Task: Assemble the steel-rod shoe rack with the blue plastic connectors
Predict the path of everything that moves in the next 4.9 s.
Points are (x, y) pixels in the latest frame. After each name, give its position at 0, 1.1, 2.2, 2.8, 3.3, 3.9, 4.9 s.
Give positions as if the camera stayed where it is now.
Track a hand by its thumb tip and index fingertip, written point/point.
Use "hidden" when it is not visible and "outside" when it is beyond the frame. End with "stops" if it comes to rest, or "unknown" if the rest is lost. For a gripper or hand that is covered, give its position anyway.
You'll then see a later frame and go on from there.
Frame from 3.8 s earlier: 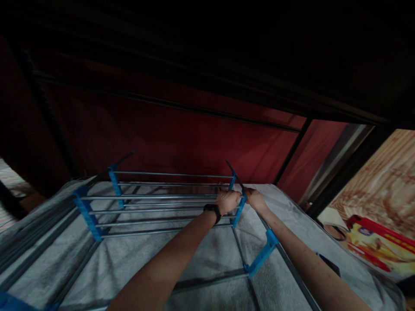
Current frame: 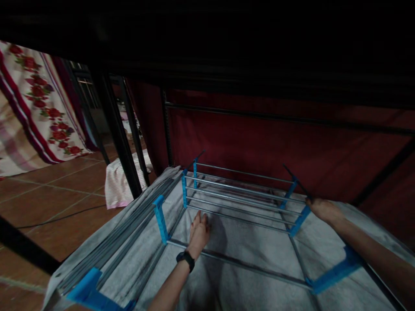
left hand: (205, 227)/(205, 215) (214, 238)/(214, 230) (219, 245)/(215, 227) (219, 246)/(216, 226) (215, 242)/(215, 230) (220, 261)/(221, 257) (219, 262)/(219, 263)
right hand: (309, 199)/(311, 205) (265, 245)/(264, 236) (258, 259)/(265, 244) (256, 262)/(266, 245) unknown

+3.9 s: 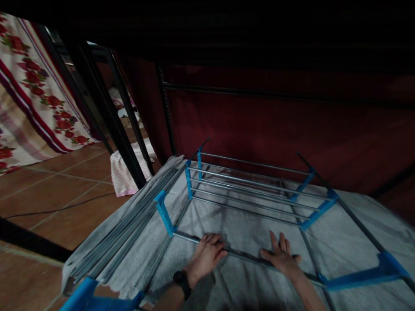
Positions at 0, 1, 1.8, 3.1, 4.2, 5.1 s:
steel-rod shoe rack with blue connectors: (245, 210) (245, 210) (245, 210) (245, 210) (247, 205) (248, 202)
left hand: (226, 253)/(227, 249) (226, 254)/(225, 254) (227, 252)/(228, 252) (197, 212)/(197, 214) (192, 180)/(190, 174) (196, 177)/(193, 169)
right hand: (263, 249)/(271, 234) (263, 271)/(259, 259) (264, 267)/(260, 259) (294, 251)/(290, 242) (314, 209)/(314, 208) (314, 206)/(314, 204)

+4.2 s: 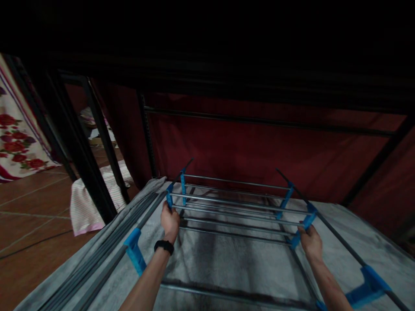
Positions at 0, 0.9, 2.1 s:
right hand: (300, 227)/(300, 225) (299, 223)/(299, 221) (299, 217)/(298, 216)

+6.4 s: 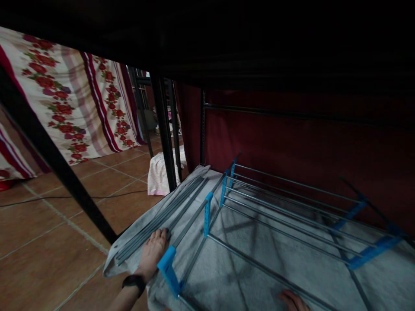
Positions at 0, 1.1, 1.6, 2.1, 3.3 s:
steel rod: hidden (160, 211) (211, 251) (286, 310) (275, 291)
left hand: (162, 241)/(167, 232) (143, 276)/(139, 280) unknown

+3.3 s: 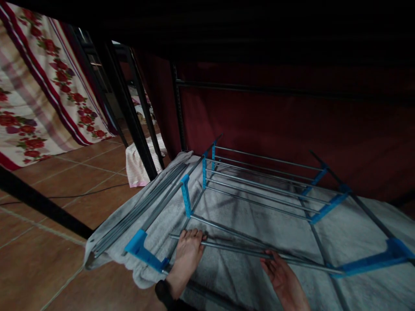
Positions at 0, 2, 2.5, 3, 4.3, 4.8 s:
steel rod: (250, 252) (276, 232) (282, 227) (273, 222) (265, 216) (265, 214)
right hand: (276, 256)/(271, 253) (302, 230)/(293, 229) (306, 229)/(297, 228) (310, 229)/(303, 229) (252, 215)/(242, 211) unknown

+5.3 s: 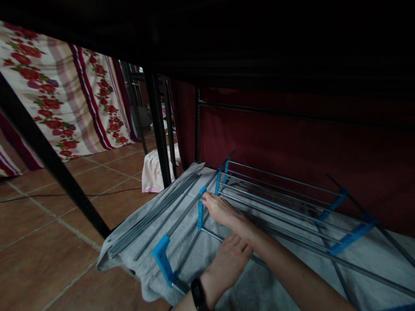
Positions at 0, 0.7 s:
left hand: (250, 250)/(259, 240) (207, 204)/(211, 197)

